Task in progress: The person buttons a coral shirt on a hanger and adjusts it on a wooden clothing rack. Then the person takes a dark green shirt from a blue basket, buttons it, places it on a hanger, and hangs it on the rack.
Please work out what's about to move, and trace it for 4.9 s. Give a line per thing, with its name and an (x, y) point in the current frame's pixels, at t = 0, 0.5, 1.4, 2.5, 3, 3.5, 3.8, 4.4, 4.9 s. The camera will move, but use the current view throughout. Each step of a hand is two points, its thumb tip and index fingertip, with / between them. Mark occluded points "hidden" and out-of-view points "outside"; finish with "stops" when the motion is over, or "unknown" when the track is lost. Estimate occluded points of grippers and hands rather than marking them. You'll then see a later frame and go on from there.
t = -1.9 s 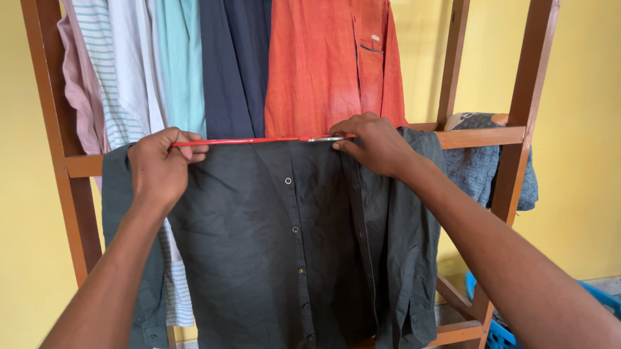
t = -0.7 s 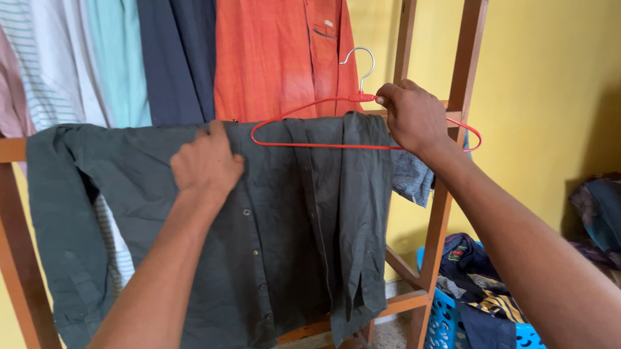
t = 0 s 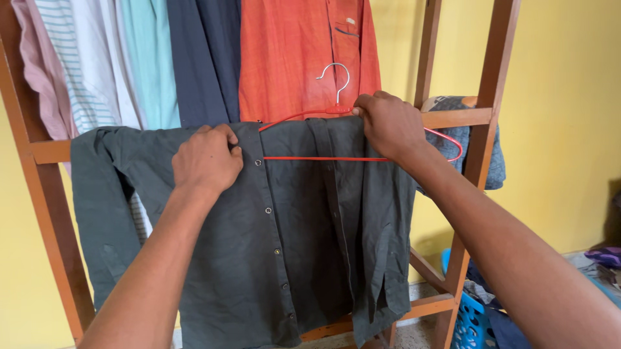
red plastic hanger: (338, 112) (334, 123) (289, 132) (305, 122) (306, 117) (305, 131) (312, 127) (306, 125) (323, 130)
dark green shirt: (257, 228) (258, 229) (249, 232) (258, 231) (252, 226) (255, 268) (247, 260) (232, 243) (229, 236)
left hand: (237, 149)/(230, 142) (256, 153)/(240, 151) (249, 211)/(239, 219) (206, 98)/(202, 98) (178, 32)/(179, 26) (278, 156)/(282, 145) (286, 161)/(295, 143) (226, 122)/(224, 127) (224, 114)/(236, 106)
right hand: (357, 108)/(360, 111) (352, 121)/(354, 122) (305, 127)/(312, 128) (323, 116)/(332, 115) (326, 111)/(335, 111) (327, 118)/(337, 119) (334, 122)/(343, 124) (326, 126)/(330, 130) (326, 155)/(319, 156)

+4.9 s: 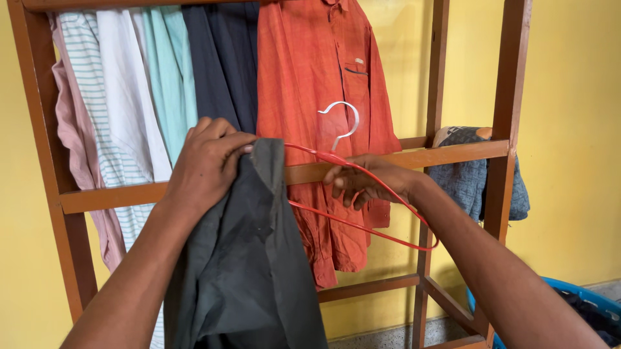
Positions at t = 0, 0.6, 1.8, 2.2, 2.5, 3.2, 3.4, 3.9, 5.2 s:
red plastic hanger: (332, 159) (316, 138) (359, 122) (357, 128) (361, 133) (336, 109) (315, 107) (307, 107) (324, 89)
dark green shirt: (247, 257) (244, 245) (272, 242) (270, 239) (274, 228) (275, 202) (269, 208) (229, 206) (250, 212)
left hand: (244, 147)/(254, 141) (223, 142)/(242, 127) (264, 127)/(279, 115) (263, 129)/(277, 119) (257, 134)/(277, 118) (231, 125)/(239, 112) (215, 127)/(222, 112) (201, 120)/(209, 106) (210, 109)/(219, 98)
right hand: (336, 181)/(330, 182) (357, 202)/(343, 197) (312, 161)/(287, 175) (304, 172)/(290, 180) (319, 152)/(315, 161) (336, 190)/(326, 175) (357, 176)/(363, 168) (330, 204)/(329, 190) (314, 227)/(299, 212)

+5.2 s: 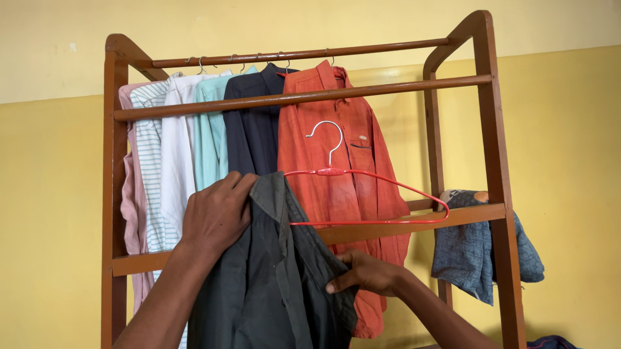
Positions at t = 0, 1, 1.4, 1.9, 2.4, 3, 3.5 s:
red plastic hanger: (330, 173) (336, 197) (336, 209) (335, 234) (325, 224) (307, 213) (296, 226)
dark green shirt: (272, 276) (315, 283) (323, 282) (336, 291) (330, 294) (324, 295) (322, 302)
left hand: (244, 191)/(251, 184) (255, 207)/(263, 196) (263, 211)/(268, 201) (278, 235)/(265, 214) (262, 226)/(248, 221) (240, 221)/(230, 218) (227, 228)/(223, 229)
right hand: (329, 291)/(316, 278) (381, 251)/(371, 233) (376, 217)/(391, 217) (387, 221)/(399, 210) (381, 217)/(393, 204) (389, 207)/(392, 211) (389, 231)/(396, 226)

